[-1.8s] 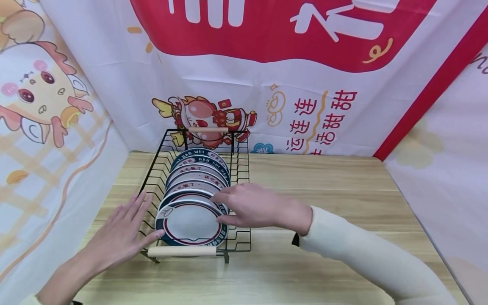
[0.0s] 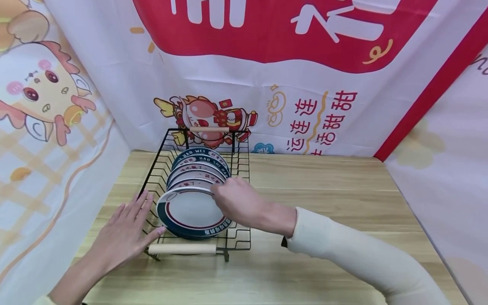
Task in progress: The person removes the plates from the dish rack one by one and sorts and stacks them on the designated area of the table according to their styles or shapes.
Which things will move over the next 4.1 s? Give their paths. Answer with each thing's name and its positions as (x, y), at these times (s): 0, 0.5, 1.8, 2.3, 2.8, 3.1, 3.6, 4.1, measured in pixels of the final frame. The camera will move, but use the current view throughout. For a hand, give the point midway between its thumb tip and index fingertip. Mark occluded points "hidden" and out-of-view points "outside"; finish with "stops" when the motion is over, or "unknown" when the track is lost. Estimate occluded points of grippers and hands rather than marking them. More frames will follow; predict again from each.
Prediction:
white plate with teal rim and red ring: (194, 213) (208, 188) (326, 165) (338, 179) (340, 185) (337, 186) (332, 181) (325, 174)
right hand: (211, 197) (231, 177) (343, 163) (355, 181) (356, 193) (353, 194) (347, 190) (338, 185)

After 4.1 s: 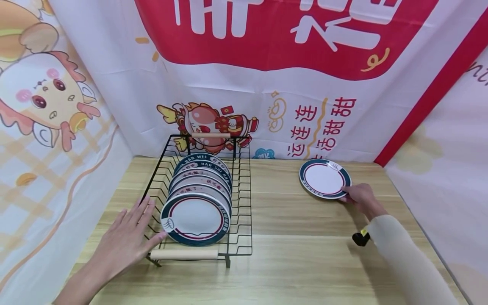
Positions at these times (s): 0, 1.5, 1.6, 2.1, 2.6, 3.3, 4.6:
white plate with teal rim and red ring: (195, 219) (195, 219) (195, 219) (195, 219) (195, 219) (195, 219) (199, 198)
right hand: (339, 190) (310, 160) (297, 160) (238, 178) (205, 200) (199, 205) (214, 188)

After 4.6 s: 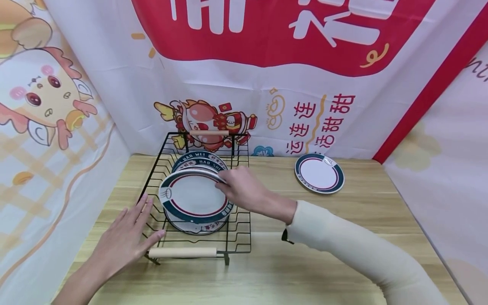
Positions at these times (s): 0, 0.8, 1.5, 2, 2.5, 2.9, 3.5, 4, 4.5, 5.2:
white plate with teal rim and red ring: (196, 197) (256, 147) (314, 140) (334, 147) (337, 162) (334, 170) (331, 174) (327, 174) (322, 174) (319, 173)
right hand: (212, 186) (273, 145) (328, 142) (348, 152) (350, 167) (345, 178) (343, 184) (340, 186) (335, 187) (331, 188)

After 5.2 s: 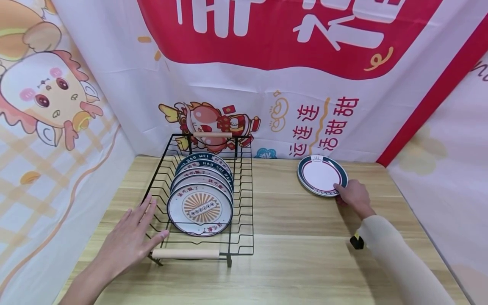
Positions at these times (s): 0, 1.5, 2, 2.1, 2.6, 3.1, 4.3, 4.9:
white plate with orange sunburst: (200, 209) (200, 209) (200, 209) (200, 209) (200, 209) (200, 209) (199, 207) (201, 187)
right hand: (334, 191) (294, 155) (250, 161) (241, 167) (213, 192) (203, 195) (207, 197) (218, 182)

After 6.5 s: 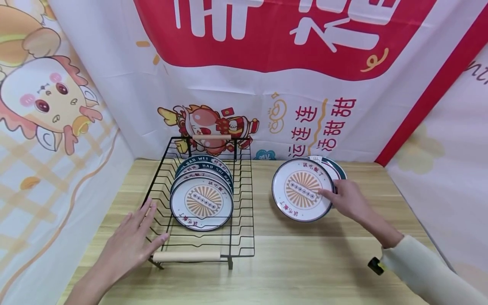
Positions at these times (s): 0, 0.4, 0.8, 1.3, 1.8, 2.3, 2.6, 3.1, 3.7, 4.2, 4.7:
white plate with orange sunburst: (303, 190) (300, 207) (296, 212) (287, 214) (282, 213) (279, 212) stops
right hand: (318, 193) (314, 206) (308, 212) (302, 217) (298, 219) (296, 218) (297, 217) (299, 211) (277, 183) (241, 178) (215, 181)

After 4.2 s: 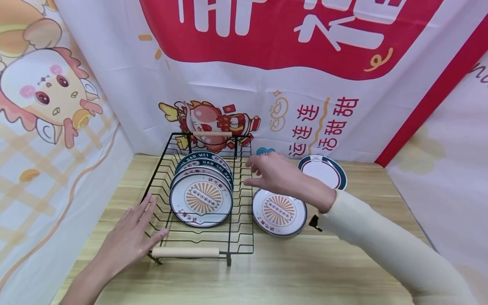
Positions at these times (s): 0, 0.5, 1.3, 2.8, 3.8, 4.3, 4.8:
white plate with orange sunburst: (201, 199) (201, 199) (201, 200) (195, 203) (196, 192) (208, 173) (244, 155)
right hand: (241, 175) (215, 178) (208, 185) (201, 197) (205, 186) (220, 168) (254, 153)

